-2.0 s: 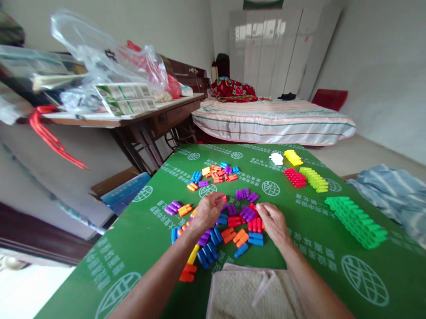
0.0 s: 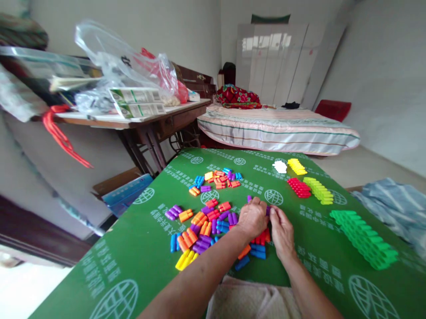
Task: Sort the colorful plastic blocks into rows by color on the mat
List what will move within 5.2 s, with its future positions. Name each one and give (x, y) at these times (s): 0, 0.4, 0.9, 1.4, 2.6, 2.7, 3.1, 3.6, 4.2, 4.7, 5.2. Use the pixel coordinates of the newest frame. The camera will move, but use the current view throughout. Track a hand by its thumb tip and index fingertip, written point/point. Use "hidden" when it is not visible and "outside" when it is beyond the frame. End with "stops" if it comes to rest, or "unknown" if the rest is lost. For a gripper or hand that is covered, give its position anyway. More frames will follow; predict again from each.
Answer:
purple three-peg block: (265, 209) (268, 212) (272, 215) (271, 215) (261, 172) (261, 170) (261, 166) stops
left hand: (266, 215)/(265, 211) (276, 213)/(273, 213) (232, 189)/(228, 188) (182, 182)/(176, 184) stops
right hand: (272, 210)/(268, 207) (279, 210)/(273, 211) (281, 212)/(279, 209) (273, 220)/(272, 213) (262, 176)/(260, 173) (261, 173)/(260, 172) (256, 168)/(263, 165) (259, 169)/(260, 166) (257, 166)/(261, 165) (270, 153)/(274, 154) (266, 160)/(267, 159)

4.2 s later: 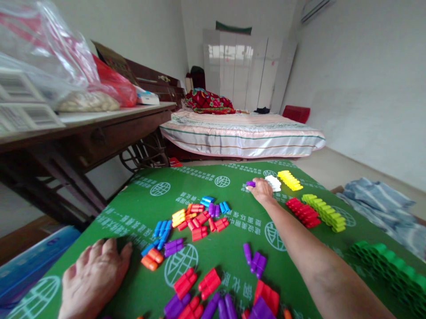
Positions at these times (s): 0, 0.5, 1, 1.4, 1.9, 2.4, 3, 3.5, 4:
purple single-peg block: (248, 253) (248, 253) (248, 253) (248, 253) (248, 253) (250, 253) (257, 202) (254, 196) hidden
right hand: (248, 187)/(252, 184) (262, 169)/(265, 169) (258, 179)/(259, 177) (250, 186)/(251, 182) (246, 188)/(246, 182) (251, 251)/(240, 255) (254, 198)/(256, 199) (253, 199)/(257, 204) (256, 198)/(262, 198)

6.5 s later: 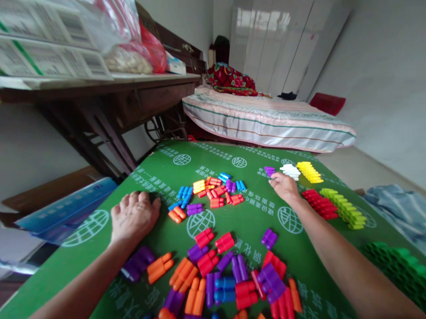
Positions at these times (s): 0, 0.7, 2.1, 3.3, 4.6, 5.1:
purple single-peg block: (225, 261) (225, 261) (275, 179) (273, 176) (273, 176) hidden
purple two-peg block: (240, 268) (240, 268) (240, 268) (240, 268) (268, 196) (274, 179)
right hand: (270, 181)/(269, 178) (236, 241)/(233, 240) (273, 182)/(273, 178) (271, 177)/(277, 177) (265, 197)/(269, 197) (272, 181)/(276, 177)

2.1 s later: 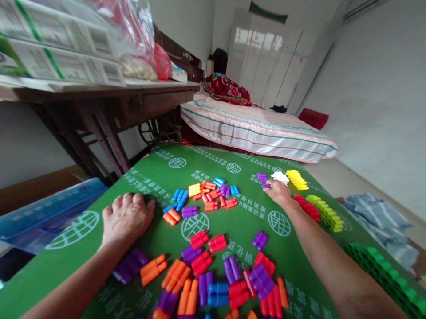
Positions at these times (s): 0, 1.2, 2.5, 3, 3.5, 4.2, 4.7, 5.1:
purple two-peg block: (232, 269) (232, 269) (261, 201) (266, 186) stops
purple two-peg block: (260, 240) (260, 240) (260, 240) (260, 240) (260, 240) (269, 217) (270, 219) (270, 198)
right hand: (265, 188)/(265, 185) (263, 183)/(269, 184) (258, 202)/(261, 203) (264, 188)/(268, 183) (264, 187)/(270, 183) (266, 220)/(270, 221) (273, 225)/(267, 221) (267, 200)/(269, 200)

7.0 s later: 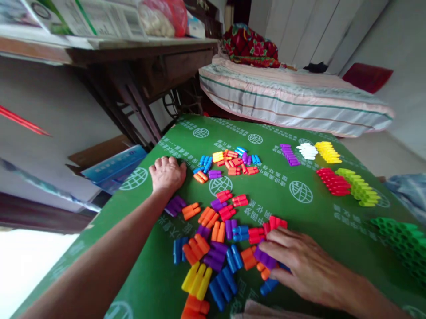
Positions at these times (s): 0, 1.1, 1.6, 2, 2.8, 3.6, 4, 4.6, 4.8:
purple three-peg block: (266, 257) (276, 211) (272, 205) stops
purple two-peg block: (247, 159) (247, 159) (247, 159) (255, 163) (277, 173) (281, 143) stops
right hand: (269, 272)/(258, 260) (278, 215)/(272, 208) (261, 188)/(259, 185) unknown

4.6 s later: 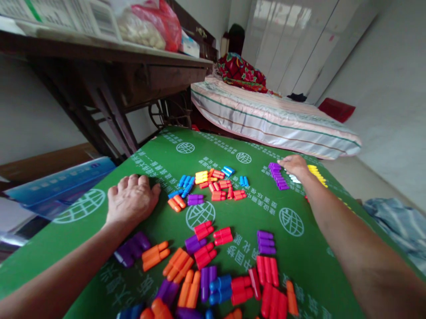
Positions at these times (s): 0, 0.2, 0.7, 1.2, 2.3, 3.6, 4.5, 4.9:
purple three-peg block: (266, 243) (266, 243) (267, 241) (266, 235) (266, 232) stops
purple two-peg block: (196, 199) (196, 199) (196, 199) (196, 199) (250, 180) hidden (281, 171) (281, 171)
purple two-peg block: (195, 244) (195, 244) (195, 244) (195, 244) (195, 244) (195, 244) (196, 224) (197, 217)

